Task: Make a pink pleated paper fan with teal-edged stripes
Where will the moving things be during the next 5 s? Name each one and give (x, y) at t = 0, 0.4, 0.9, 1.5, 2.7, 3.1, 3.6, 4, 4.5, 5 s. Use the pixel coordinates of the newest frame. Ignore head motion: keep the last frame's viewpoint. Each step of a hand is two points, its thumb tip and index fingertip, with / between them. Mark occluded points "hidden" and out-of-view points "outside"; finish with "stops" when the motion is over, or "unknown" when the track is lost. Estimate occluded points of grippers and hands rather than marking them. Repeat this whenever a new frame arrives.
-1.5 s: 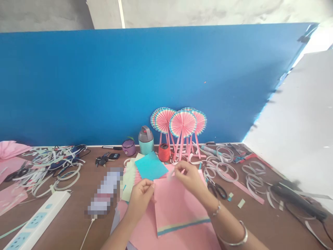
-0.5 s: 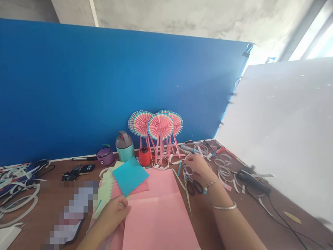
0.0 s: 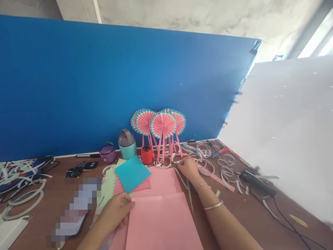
thin teal paper strip: (177, 162) (144, 192) (138, 195) (138, 198) (140, 199) (140, 199) (140, 199) (141, 199) (143, 198) (143, 198)
pale green paper strip: (181, 178) (181, 178) (181, 178) (181, 178) (181, 178) (181, 178) (181, 178) (181, 178) (181, 178) (177, 172)
left hand: (136, 201)/(131, 204) (139, 193)/(140, 190) (135, 194)/(136, 199) (131, 198)/(132, 204) (128, 201)/(130, 205) (127, 201)/(130, 206) (128, 202)/(130, 205) (128, 202)/(130, 205) (127, 201)/(130, 206) (143, 202)/(145, 206)
right hand: (182, 164)/(180, 167) (152, 190)/(151, 191) (148, 194)/(146, 198) (150, 196)/(146, 196) (153, 197)/(147, 195) (153, 198)/(146, 195) (154, 196)/(148, 193) (156, 196)/(150, 192) (173, 171)/(172, 175) (181, 173)/(180, 177)

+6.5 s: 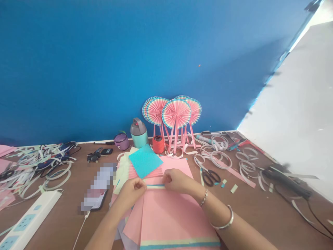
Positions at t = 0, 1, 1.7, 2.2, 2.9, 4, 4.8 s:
left hand: (146, 187)/(145, 191) (140, 190)/(143, 192) (140, 190)/(143, 192) (140, 189)/(143, 191) (140, 188)/(144, 188) (150, 209)/(162, 190) (151, 209)/(165, 191)

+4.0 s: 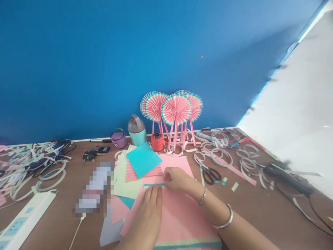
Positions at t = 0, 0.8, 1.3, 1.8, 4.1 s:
black-handled scissors: (209, 174) (209, 174) (209, 174) (209, 174) (206, 166)
left hand: (149, 208)/(161, 189) (150, 208)/(165, 190) (152, 207)/(165, 190) (151, 208)/(160, 191) (134, 171)/(136, 164)
right hand: (172, 184)/(165, 181) (172, 182)/(165, 182) (172, 183)/(166, 182) (170, 182)/(167, 180) (205, 167)/(200, 165)

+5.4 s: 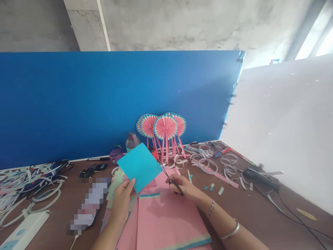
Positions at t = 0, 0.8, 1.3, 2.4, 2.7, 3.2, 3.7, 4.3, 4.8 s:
teal square paper sheet: (140, 167) (143, 169) (143, 169) (142, 168) (143, 168) (143, 168) (143, 169) (148, 171) (148, 171)
left hand: (137, 178)/(138, 182) (140, 179)/(140, 185) (140, 180)/(140, 186) (139, 180)/(139, 185) (140, 180)/(140, 184) (140, 180)/(139, 185) (141, 181)/(140, 187) (145, 181)/(141, 192) (145, 181)/(141, 192)
right hand: (169, 186)/(167, 184) (167, 189)/(167, 185) (167, 188)/(167, 184) (167, 188)/(167, 184) (167, 188)/(167, 184) (167, 189)/(167, 184) (167, 189)/(166, 183) (166, 187)/(166, 180) (166, 187)/(166, 176)

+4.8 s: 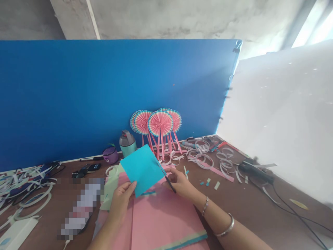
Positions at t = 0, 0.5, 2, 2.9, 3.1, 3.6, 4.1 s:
teal square paper sheet: (143, 169) (142, 170) (149, 175) (149, 175) (150, 175) (150, 175) (153, 178)
black-handled scissors: (168, 179) (167, 179) (167, 173) (168, 173) (168, 173) (168, 172) (170, 171)
left hand: (139, 181)/(135, 192) (138, 181)/(136, 192) (143, 184)/(142, 196) (143, 185)/(143, 195) (143, 185)/(141, 196) (144, 185)/(142, 196) (145, 187)/(143, 199)
right hand: (162, 185)/(161, 174) (162, 185)/(162, 174) (165, 181)/(167, 162) stops

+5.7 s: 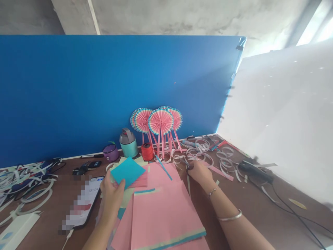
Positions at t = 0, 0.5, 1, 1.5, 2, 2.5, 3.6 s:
thin teal paper strip: (164, 169) (164, 169) (161, 166) (163, 191) (165, 194) (167, 192) (164, 200)
left hand: (122, 177)/(114, 168) (157, 213)/(163, 212) (156, 219)/(160, 226) (147, 189)/(149, 189) (152, 202)/(157, 210) (153, 203)/(162, 205) (154, 203)/(161, 208)
right hand: (191, 171)/(190, 169) (171, 169)/(173, 175) (166, 171)/(165, 172) (172, 191)/(171, 193) (174, 192)/(176, 194) (173, 188)/(177, 191) (171, 196)/(172, 198)

